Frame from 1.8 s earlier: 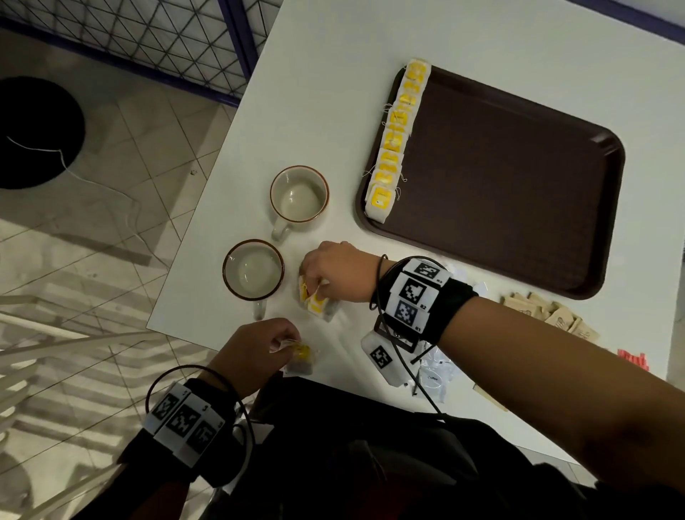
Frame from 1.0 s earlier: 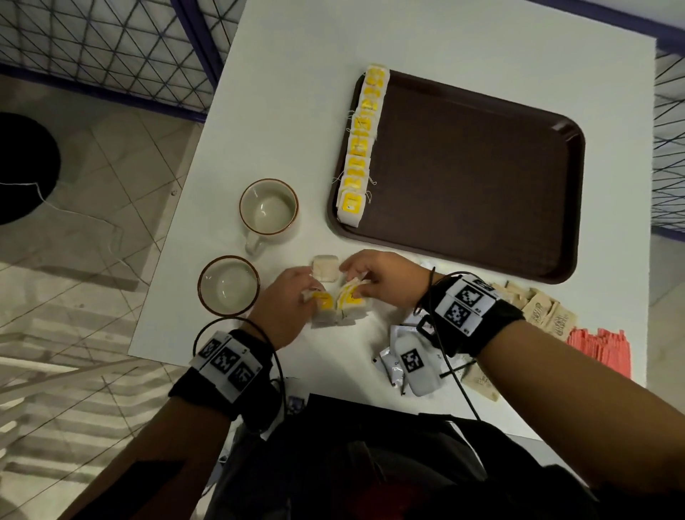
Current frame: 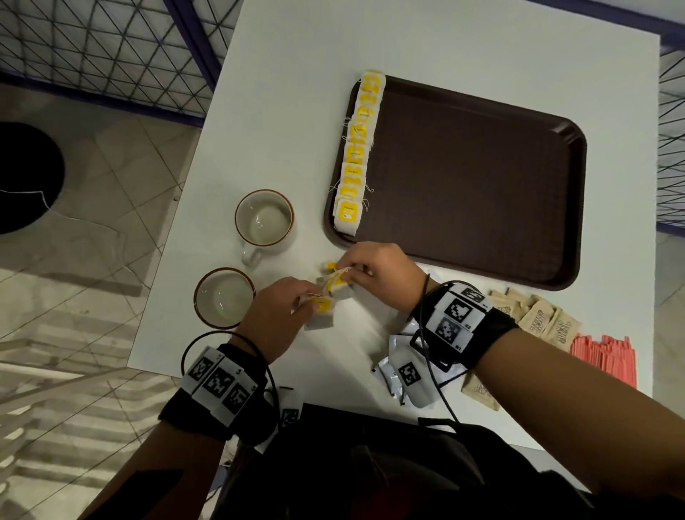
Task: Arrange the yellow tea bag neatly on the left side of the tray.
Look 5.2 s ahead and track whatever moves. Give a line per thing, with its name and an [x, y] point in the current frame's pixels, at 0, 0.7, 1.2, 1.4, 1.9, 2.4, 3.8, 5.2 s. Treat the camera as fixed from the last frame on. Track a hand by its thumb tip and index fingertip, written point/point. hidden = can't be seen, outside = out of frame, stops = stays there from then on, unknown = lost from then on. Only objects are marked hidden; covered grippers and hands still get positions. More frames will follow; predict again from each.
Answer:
small bunch of yellow tea bags: [321, 310] [399, 112] [416, 81] [412, 74] [408, 77] stops
bunch of yellow tea bags: [339, 282] [438, 147] [410, 113] [402, 107] [403, 114] [401, 115] [394, 121] [394, 128]
single yellow tea bag: [331, 267] hidden hidden hidden hidden [414, 107] stops
left hand: [316, 301]/[320, 296] [392, 108]/[399, 99] [410, 78]/[414, 78] [405, 74]/[410, 72] [387, 104]/[399, 92] [387, 110]/[401, 95] [385, 105]/[398, 85] [380, 74]/[395, 83]
right hand: [347, 273]/[340, 269] [456, 141]/[447, 133] [423, 105]/[413, 99] [416, 99]/[406, 92] [412, 123]/[428, 94] [410, 127]/[428, 99] [402, 127]/[412, 116] [421, 109]/[419, 102]

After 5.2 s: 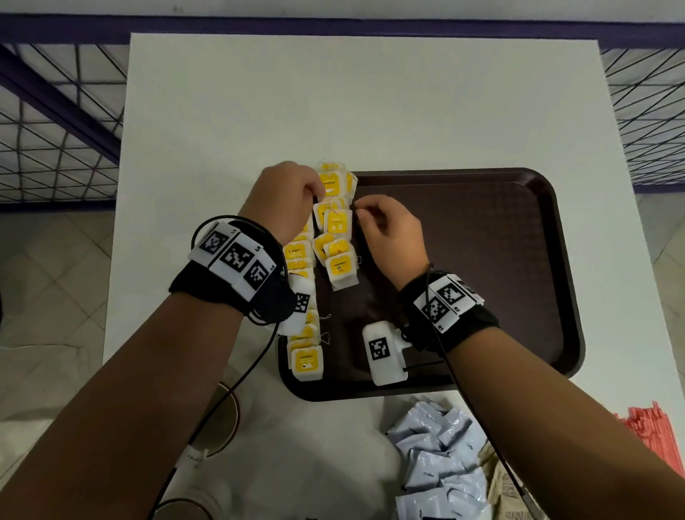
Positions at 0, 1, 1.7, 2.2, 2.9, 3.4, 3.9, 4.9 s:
left hand: [301, 189]/[322, 191] [305, 171]/[315, 166] [314, 160]/[323, 161] [308, 162]/[320, 164] [314, 177]/[322, 172] [320, 173]/[319, 178] [315, 173]/[322, 172] [316, 193]/[322, 198]
right hand: [361, 211]/[356, 203] [348, 199]/[347, 210] [343, 210]/[345, 204] [343, 196]/[339, 189] [341, 203]/[348, 186] [348, 192]/[348, 184] [341, 216]/[350, 208] [344, 242]/[350, 231]

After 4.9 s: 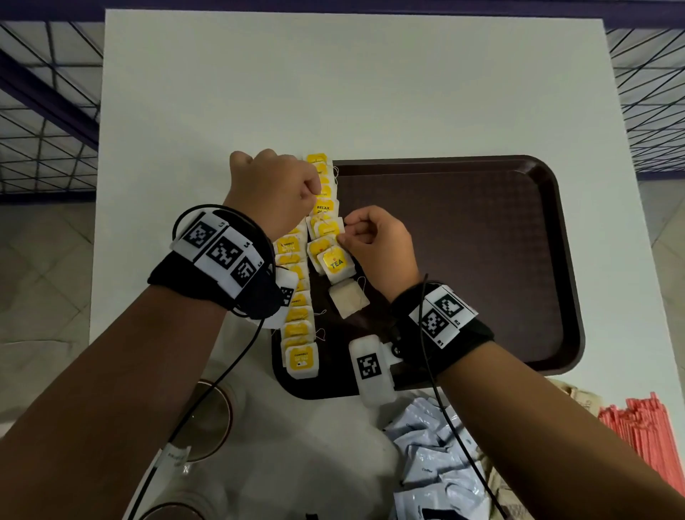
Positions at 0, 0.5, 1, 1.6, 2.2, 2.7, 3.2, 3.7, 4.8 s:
single yellow tea bag: [349, 298] [349, 298] [349, 298] [349, 298] [338, 283] [331, 281] stops
left hand: [309, 184]/[316, 189] [326, 213]/[327, 209] [328, 215]/[323, 213] [328, 229]/[328, 229] [306, 228]/[315, 221] [315, 266]/[326, 252] [307, 256]/[322, 239] [295, 217]/[312, 204] [375, 461]/[376, 441]
right hand: [340, 235]/[346, 223] [336, 244]/[340, 243] [340, 259]/[345, 257] [359, 271]/[350, 266] [339, 286]/[348, 267] [338, 292]/[340, 279] [351, 255]/[346, 232] [347, 225]/[334, 199] [456, 477]/[445, 456]

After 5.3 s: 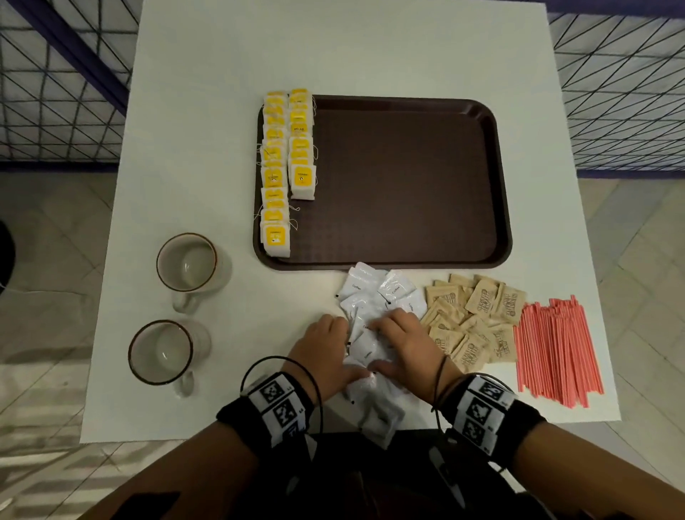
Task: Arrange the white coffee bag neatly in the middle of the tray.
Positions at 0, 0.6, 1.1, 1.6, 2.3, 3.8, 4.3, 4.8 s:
stack of white coffee bags: hidden [347, 364] [312, 317] [310, 273] [322, 265] [318, 301] [347, 292] [342, 277]
white coffee bag: hidden hidden [353, 332] [360, 259] [395, 225] hidden hidden hidden
bunch of white coffee bags: hidden hidden hidden hidden hidden [395, 287] [381, 290] [383, 258]
left hand: [369, 373]/[347, 331] [348, 379]/[342, 344] [320, 327]/[310, 317] [297, 264]/[298, 266] [296, 235]/[332, 228] [343, 315]/[335, 289] [358, 300]/[349, 275] [345, 284]/[343, 267]
right hand: [368, 372]/[368, 325] [384, 422]/[358, 388] [364, 336]/[366, 329] [368, 271]/[370, 270] [402, 237]/[400, 237] [397, 319]/[408, 278] [374, 310]/[378, 274] [382, 260]/[385, 252]

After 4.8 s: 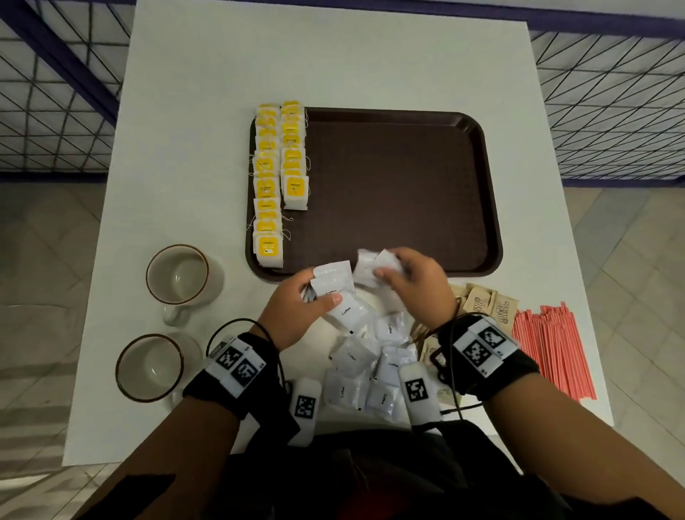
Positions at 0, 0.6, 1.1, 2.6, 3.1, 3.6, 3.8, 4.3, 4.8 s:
stack of white coffee bags: [336, 287] [327, 262] [311, 281] [319, 277] [327, 261] [259, 287] [265, 290] [266, 294] [314, 290]
bunch of white coffee bags: [377, 268] [358, 295] [359, 267] [389, 250] hidden hidden hidden hidden hidden
few white coffee bags: hidden hidden hidden hidden hidden hidden hidden [348, 293] [361, 299]
left hand: [339, 294]/[337, 277] [340, 271]/[337, 268] [351, 291]/[348, 269] [323, 270]/[329, 238] [346, 245]/[344, 226] [273, 288]/[271, 239] [280, 291]/[279, 248] [285, 293]/[278, 252] [335, 290]/[339, 249]
right hand: [375, 269]/[379, 262] [355, 295]/[355, 291] [363, 267]/[359, 265] [393, 253]/[392, 217] [345, 254]/[360, 251] [314, 413]/[304, 396] [312, 425]/[296, 410] [345, 301]/[341, 279] [363, 286]/[356, 273]

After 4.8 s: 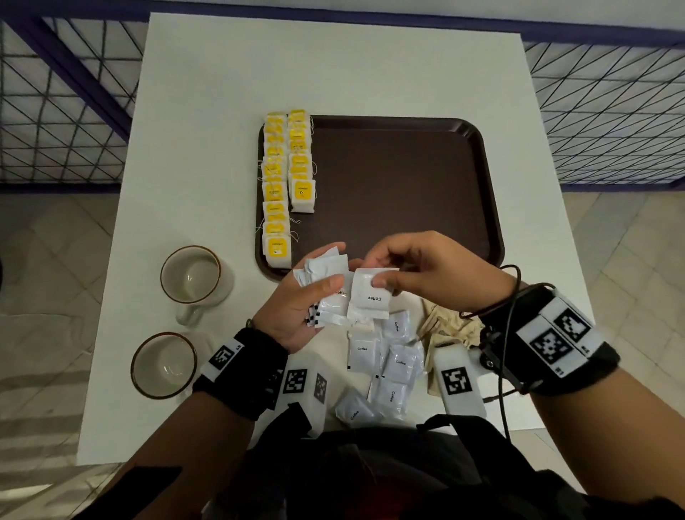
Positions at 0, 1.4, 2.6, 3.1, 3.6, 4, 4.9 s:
stack of white coffee bags: [324, 285] [338, 279] [309, 247] [290, 115] [306, 99] [310, 104] [310, 105]
few white coffee bags: [370, 293] hidden [352, 241] [349, 129] [334, 121] [331, 129] [329, 125]
left hand: [346, 283]/[347, 247] [365, 273]/[347, 231] [322, 217]/[325, 209] [311, 118]/[306, 129] [313, 102]/[317, 107] stops
right hand: [371, 280]/[365, 268] [324, 313]/[322, 252] [344, 250]/[348, 235] [352, 132]/[360, 119] [338, 122]/[340, 116] [338, 129]/[342, 118] [339, 124]/[340, 112]

